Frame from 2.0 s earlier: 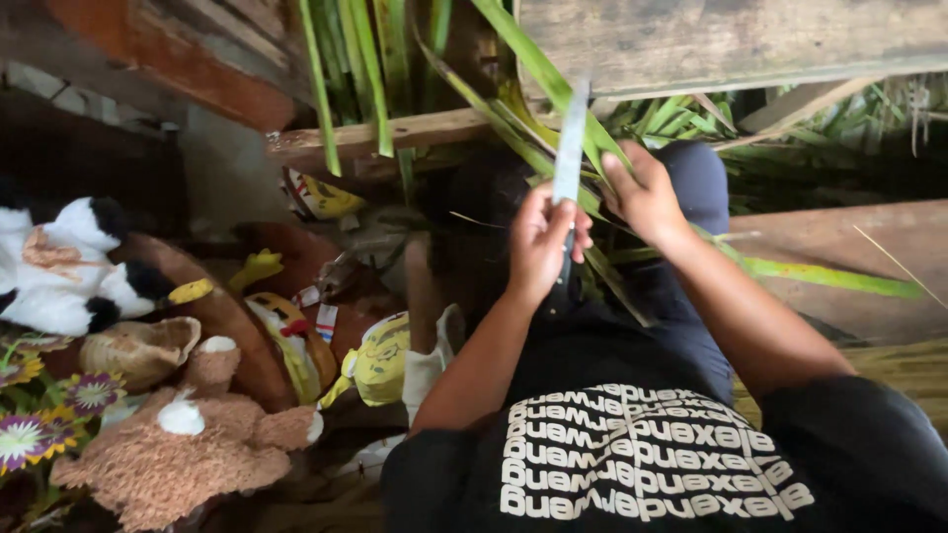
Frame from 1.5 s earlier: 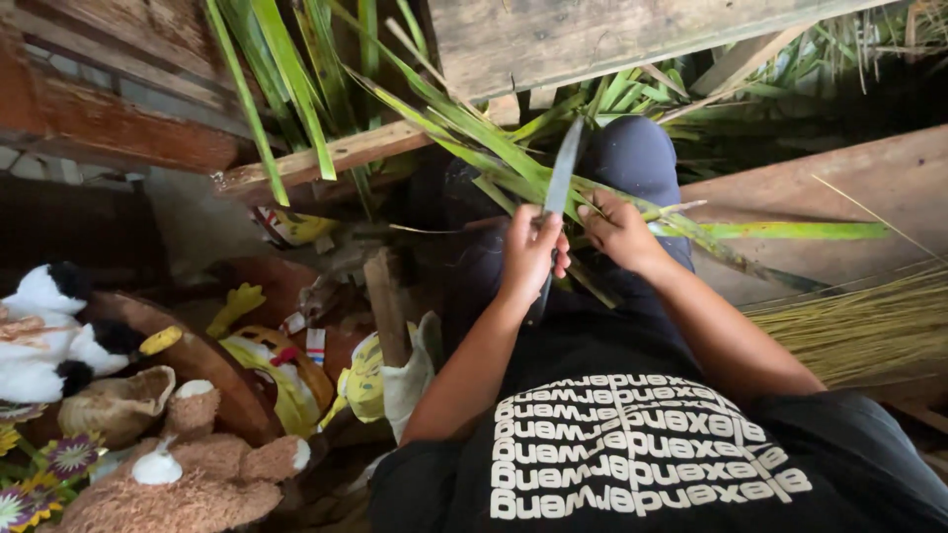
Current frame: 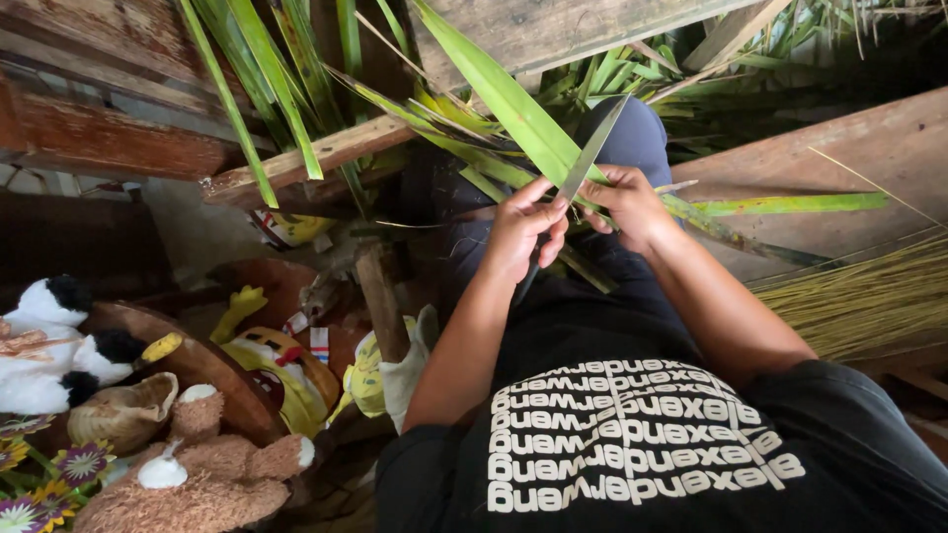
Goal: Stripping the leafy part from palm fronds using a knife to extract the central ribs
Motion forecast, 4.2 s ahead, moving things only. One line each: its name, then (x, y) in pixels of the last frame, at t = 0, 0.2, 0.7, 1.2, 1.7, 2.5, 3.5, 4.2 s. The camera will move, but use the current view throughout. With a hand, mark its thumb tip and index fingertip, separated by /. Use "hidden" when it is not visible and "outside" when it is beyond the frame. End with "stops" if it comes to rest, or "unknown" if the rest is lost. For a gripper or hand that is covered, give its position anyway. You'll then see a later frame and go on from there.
knife with black handle: (570, 187) (567, 184) (561, 184) (561, 180) (525, 156) (561, 168) (570, 162) (565, 158)
green palm leaflet with central rib: (526, 118) (527, 112) (531, 103) (532, 100) (520, 119) (556, 138) (573, 143) (574, 132)
left hand: (565, 202)/(561, 169) (557, 200)/(558, 171) (546, 197)/(558, 167) (558, 192)/(554, 159) (527, 161)/(516, 136) (558, 180)/(552, 157) (571, 178)/(562, 153) (566, 167)/(556, 139)
right hand: (579, 181)/(578, 190) (580, 177)/(581, 190) (588, 183)/(580, 197) (586, 183)/(581, 203) (580, 200)/(576, 225) (582, 186)/(578, 185) (584, 181)/(580, 172) (607, 166)/(595, 163)

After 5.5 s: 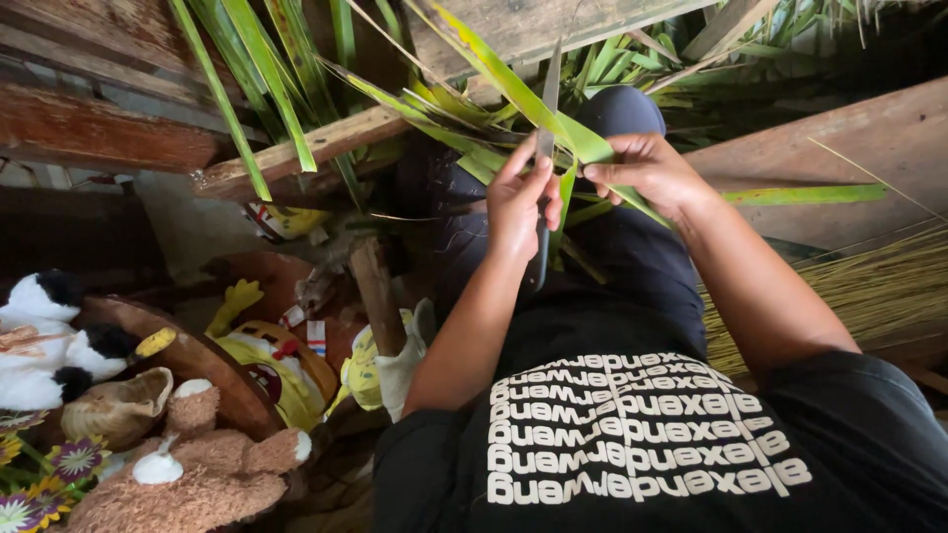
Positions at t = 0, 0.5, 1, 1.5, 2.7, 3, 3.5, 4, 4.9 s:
knife with black handle: (545, 151) (548, 153) (564, 159) (550, 154) (533, 151) (563, 158) (518, 145) (547, 149) (513, 139)
green palm leaflet with central rib: (563, 130) (561, 126) (572, 129) (560, 130) (556, 133) (568, 138) (556, 144) (569, 151) (551, 152)
left hand: (548, 162)/(540, 129) (551, 165)/(538, 127) (566, 173)/(554, 138) (554, 163)/(541, 134) (533, 162)/(517, 130) (566, 173)/(548, 138) (518, 155)/(500, 127) (550, 164)/(532, 132) (517, 153)/(496, 123)
right hand: (588, 173)/(583, 162) (589, 173)/(584, 163) (578, 150)/(574, 134) (587, 173)/(575, 143) (594, 189)/(589, 183) (574, 161)/(574, 161) (586, 187)/(586, 188) (567, 157)/(564, 155) (553, 161)/(544, 152)

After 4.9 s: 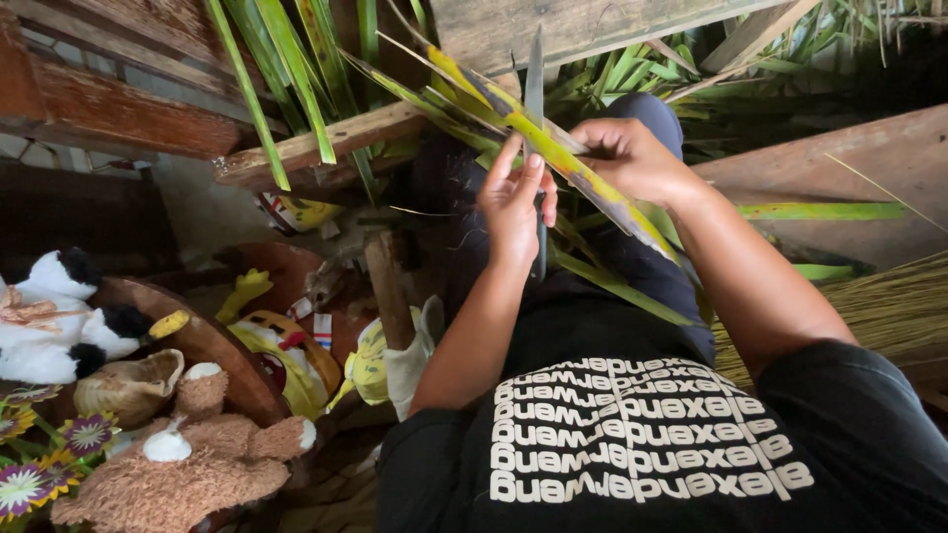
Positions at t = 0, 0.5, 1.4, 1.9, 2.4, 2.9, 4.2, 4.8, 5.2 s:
knife with black handle: (533, 145) (558, 151) (551, 152) (557, 147) (504, 140) (505, 150) (548, 159) (582, 190) (563, 176)
green palm leaflet with central rib: (570, 160) (579, 168) (572, 170) (578, 170) (606, 180) (574, 132) (558, 146) (559, 127) (538, 135)
left hand: (536, 159)/(517, 129) (558, 173)/(543, 129) (550, 165)/(531, 131) (557, 148)/(541, 120) (507, 151)/(494, 117) (503, 181)/(486, 131) (553, 170)/(546, 137) (581, 205)/(572, 143) (562, 189)/(553, 142)
right hand: (572, 169)/(563, 159) (561, 155)/(571, 165) (561, 151)/(582, 167) (549, 141)/(573, 168) (630, 57)/(618, 96) (562, 154)/(582, 108) (590, 181)/(584, 184) (601, 166)/(596, 171) (584, 161)/(588, 166)

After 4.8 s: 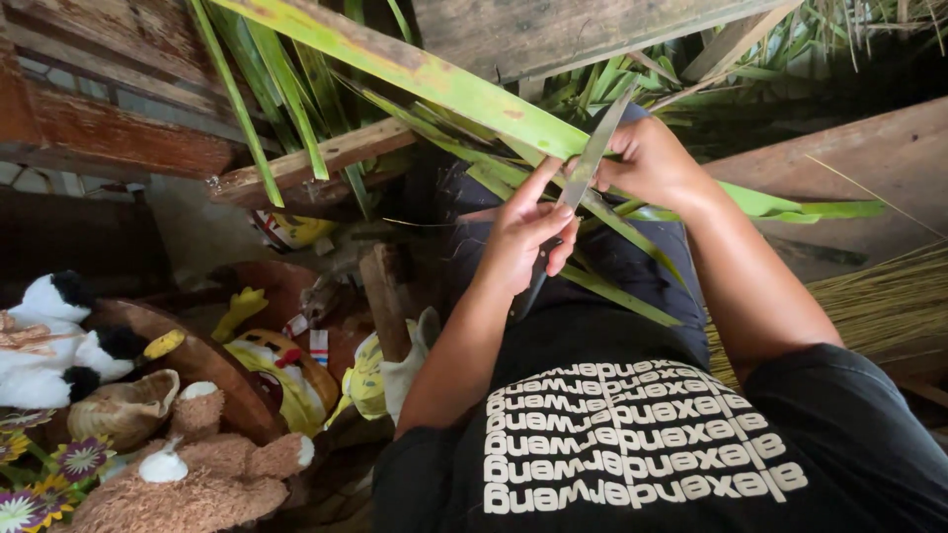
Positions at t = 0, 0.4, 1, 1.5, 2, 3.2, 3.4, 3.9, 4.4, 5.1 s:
knife with black handle: (572, 197) (553, 184) (544, 174) (509, 165) (514, 166) (480, 137) (503, 148) (484, 141) (480, 145) (464, 140)
green palm leaflet with central rib: (548, 136) (527, 145) (493, 109) (481, 117) (486, 118) (519, 159) (531, 162) (525, 163) stops
left hand: (571, 212)/(561, 152) (553, 196)/(542, 150) (545, 189)/(531, 147) (514, 179)/(496, 142) (515, 177)/(500, 140) (486, 157)/(463, 125) (508, 166)/(491, 134) (490, 162)/(468, 132) (485, 161)/(465, 130) (465, 154)/(441, 126)
right hand: (590, 173)/(586, 178) (574, 168)/(577, 173) (565, 175)/(555, 166) (552, 190)/(546, 177) (568, 182)/(564, 186) (559, 163)/(547, 169) (535, 156)/(523, 153) (536, 155)/(527, 156) (520, 150)/(508, 151) (522, 145)/(511, 142)

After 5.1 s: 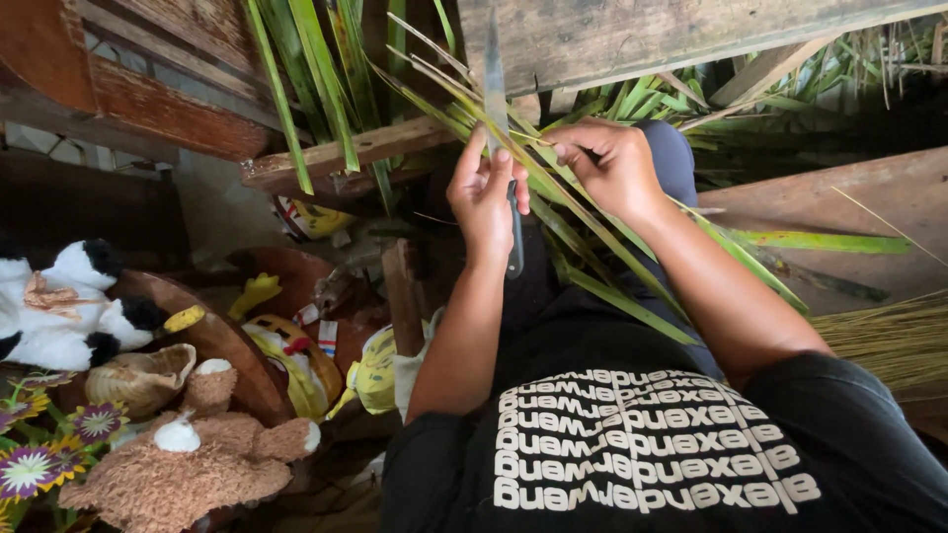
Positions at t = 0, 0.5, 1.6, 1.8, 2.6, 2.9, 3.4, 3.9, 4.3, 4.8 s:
knife with black handle: (499, 139) (547, 152) (544, 146) (489, 136) (504, 141) (555, 170) (593, 199) (584, 188) (571, 182) (559, 184)
green palm leaflet with central rib: (555, 160) (572, 167) (571, 174) (555, 174) (551, 161) (555, 148) (566, 124) (508, 102) (508, 110) (557, 133)
left hand: (499, 152)/(477, 123) (554, 165)/(541, 123) (546, 173)/(546, 150) (501, 155)/(494, 133) (511, 163)/(508, 142) (558, 183)/(563, 164) (590, 214)/(588, 153) (582, 199)/(578, 147) (568, 191)/(562, 151) (556, 194)/(568, 154)
right hand: (559, 147)/(548, 144) (565, 146)/(557, 143) (596, 179)/(590, 189) (609, 179)/(606, 193) (602, 204)/(598, 216) (599, 201)/(602, 216) (613, 179)/(605, 188) (602, 169)/(610, 167) (590, 167)/(594, 168) (595, 176)/(589, 189)

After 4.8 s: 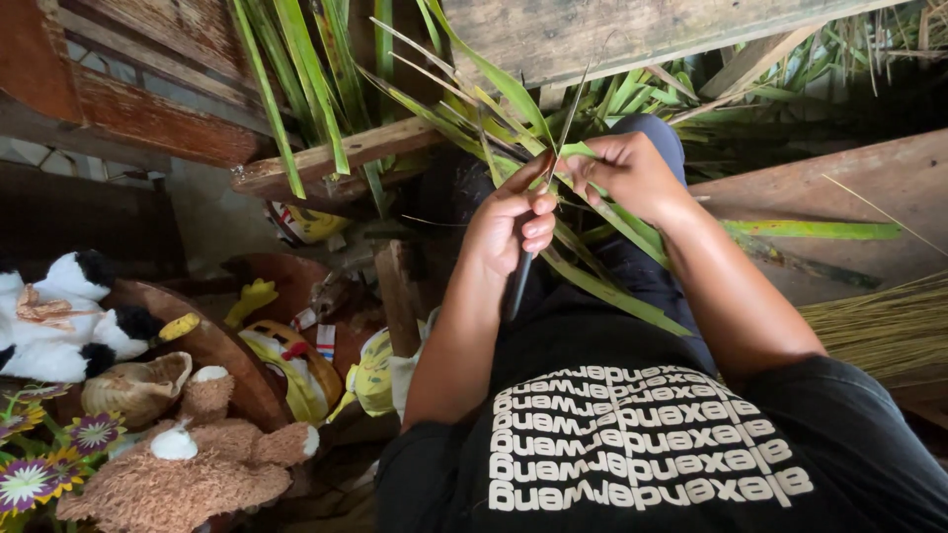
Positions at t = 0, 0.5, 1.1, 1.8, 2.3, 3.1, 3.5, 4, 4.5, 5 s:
knife with black handle: (545, 181) (525, 167) (500, 146) (526, 162) (514, 153) (519, 150) (491, 133) (524, 147) (441, 136) (550, 167)
green palm leaflet with central rib: (541, 130) (534, 134) (529, 156) (546, 162) (537, 161) (541, 162) (538, 161) (548, 144) (515, 150) (499, 134)
left hand: (542, 192)/(553, 151) (526, 175)/(517, 137) (506, 163)/(485, 128) (532, 172)/(515, 135) (520, 165)/(516, 138) (521, 164)/(506, 132) (498, 149)/(476, 119) (528, 161)/(496, 116) (447, 145)/(437, 125) (555, 175)/(556, 147)
right hand: (580, 172)/(575, 185) (560, 180)/(562, 198) (568, 155)/(541, 157) (544, 168)/(540, 167) (547, 169)/(538, 163) (541, 156)/(533, 156) (538, 164)/(530, 163) (559, 149)/(550, 147) (580, 193)/(575, 168) (575, 172)/(562, 172)

